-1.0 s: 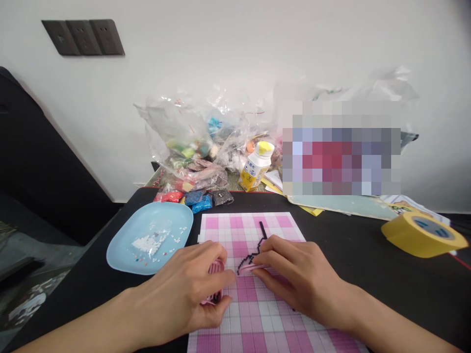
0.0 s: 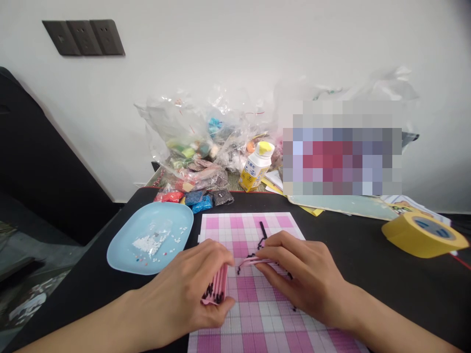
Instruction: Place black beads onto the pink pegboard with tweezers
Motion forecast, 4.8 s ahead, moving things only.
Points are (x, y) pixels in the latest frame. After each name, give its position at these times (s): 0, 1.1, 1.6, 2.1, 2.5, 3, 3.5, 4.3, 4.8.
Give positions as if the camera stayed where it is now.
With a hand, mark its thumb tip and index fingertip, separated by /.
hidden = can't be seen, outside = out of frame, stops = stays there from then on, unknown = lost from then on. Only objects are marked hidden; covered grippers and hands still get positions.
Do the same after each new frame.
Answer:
pink tweezers: (255, 261) (239, 279) (253, 265) (257, 270) (257, 270) (257, 270) (257, 270) (256, 267) (245, 282)
left hand: (220, 290)/(236, 272) (236, 332)/(241, 243) (227, 296)/(238, 265) (227, 293)/(234, 282) (228, 292)/(231, 291) (228, 294)/(233, 291) (229, 297)/(236, 289) (227, 298)/(235, 273) (233, 314)/(242, 251)
right hand: (259, 262)/(258, 258) (258, 284)/(243, 277) (264, 268)/(255, 262) (257, 270)/(258, 270) (256, 269)/(258, 269) (255, 269)/(257, 269) (255, 271)/(256, 269) (258, 271)/(255, 263) (261, 282)/(246, 278)

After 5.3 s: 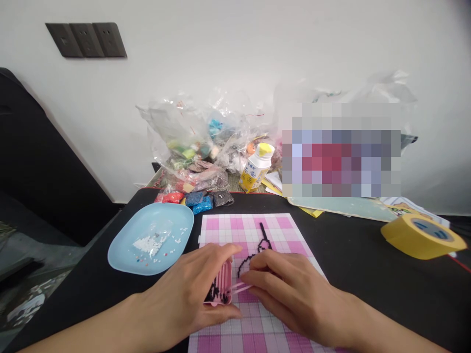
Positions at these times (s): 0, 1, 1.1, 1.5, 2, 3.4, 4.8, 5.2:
pink tweezers: (243, 286) (254, 270) (255, 268) (264, 248) (256, 269) (253, 272) (258, 264) (246, 279)
left hand: (233, 315)/(243, 254) (224, 286)/(241, 265) (223, 284)/(241, 265) (225, 283)/(238, 269) (222, 280)/(227, 290) (222, 282)/(231, 293) (238, 318)/(236, 253) (239, 334)/(238, 241)
right hand: (258, 286)/(244, 284) (265, 271)/(257, 267) (264, 270)/(257, 265) (264, 249)/(266, 251) (258, 270)/(255, 269) (256, 272)/(253, 271) (263, 269)/(256, 261) (260, 282)/(247, 273)

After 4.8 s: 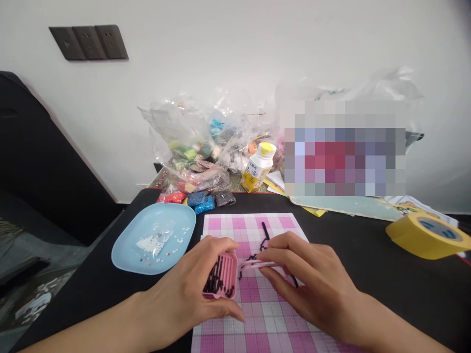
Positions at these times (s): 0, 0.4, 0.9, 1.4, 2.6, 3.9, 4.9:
small pink bead tray: (221, 276) (222, 279) (224, 281) (220, 280) (218, 283) (218, 284) (222, 285)
pink tweezers: (260, 264) (248, 278) (244, 282) (250, 275) (256, 274) (257, 272) (243, 287)
left hand: (240, 317)/(237, 252) (241, 333)/(239, 241) (243, 335)/(243, 245) (231, 300)/(244, 251) (225, 291)/(234, 293) (227, 292)/(239, 292) (231, 308)/(246, 254)
right hand: (264, 268)/(258, 260) (262, 281)/(249, 272) (256, 285)/(245, 276) (263, 277)/(252, 270) (261, 273)/(257, 273) (262, 274)/(257, 269) (259, 292)/(244, 285)

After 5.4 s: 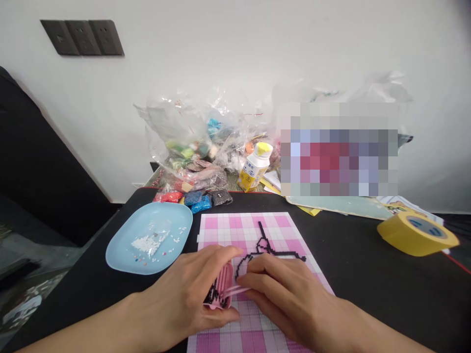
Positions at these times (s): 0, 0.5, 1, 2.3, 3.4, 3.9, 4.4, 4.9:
pink tweezers: (238, 289) (247, 278) (255, 275) (254, 274) (242, 290) (239, 292) (245, 282) (253, 278)
black bead: hidden hidden hidden hidden hidden hidden (226, 290) (235, 286)
left hand: (226, 306)/(245, 256) (216, 290)/(238, 257) (219, 293)/(231, 282) (221, 299)/(231, 297) (223, 295)/(240, 259) (226, 301)/(242, 261) (222, 291)/(241, 258) (215, 286)/(236, 273)
right hand: (254, 293)/(240, 288) (261, 278)/(252, 274) (257, 275)/(258, 274) (255, 275)/(254, 271) (256, 292)/(246, 289) (250, 295)/(242, 293) (258, 284)/(249, 280) (260, 279)/(253, 275)

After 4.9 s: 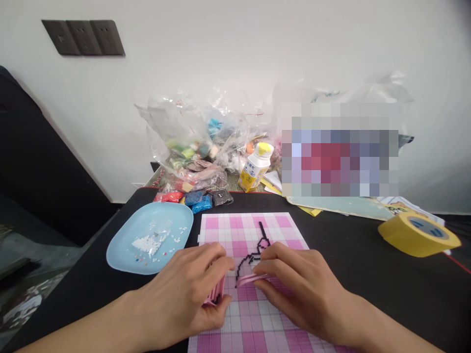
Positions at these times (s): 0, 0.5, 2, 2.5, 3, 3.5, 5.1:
pink tweezers: (254, 278) (255, 279) (253, 276) (256, 277) (247, 290) (240, 290) (254, 278)
left hand: (216, 286)/(237, 273) (217, 297)/(232, 292) (214, 299)/(231, 298) (216, 295)/(234, 278) (229, 323)/(243, 260) (231, 330)/(247, 264) unknown
right hand: (261, 279)/(254, 275) (260, 279)/(257, 279) (257, 276)/(255, 275) (263, 277)/(258, 271) (257, 294)/(248, 290) (257, 290)/(243, 286) (259, 278)/(259, 278)

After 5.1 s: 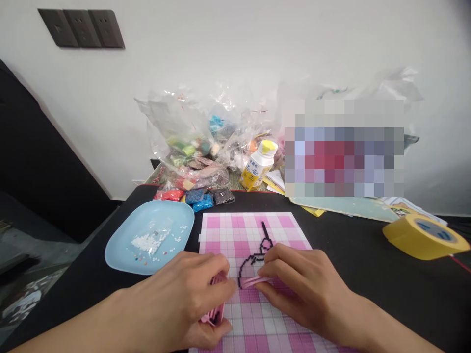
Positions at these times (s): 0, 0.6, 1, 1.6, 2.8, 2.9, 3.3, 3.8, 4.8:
small pink bead tray: hidden (217, 301) (217, 301) (222, 290) (223, 290) (222, 288) (219, 290) (218, 303) (214, 306)
pink tweezers: (257, 280) (256, 281) (256, 280) (251, 281) (240, 290) (243, 286) (257, 272) (258, 277) (262, 264)
right hand: (262, 281)/(262, 280) (260, 282)/(261, 282) (259, 280)/(260, 277) (267, 281)/(255, 273) (261, 293)/(245, 287) (264, 288)/(248, 282) (267, 273)/(261, 270) (266, 277)/(262, 277) (268, 266)/(267, 267)

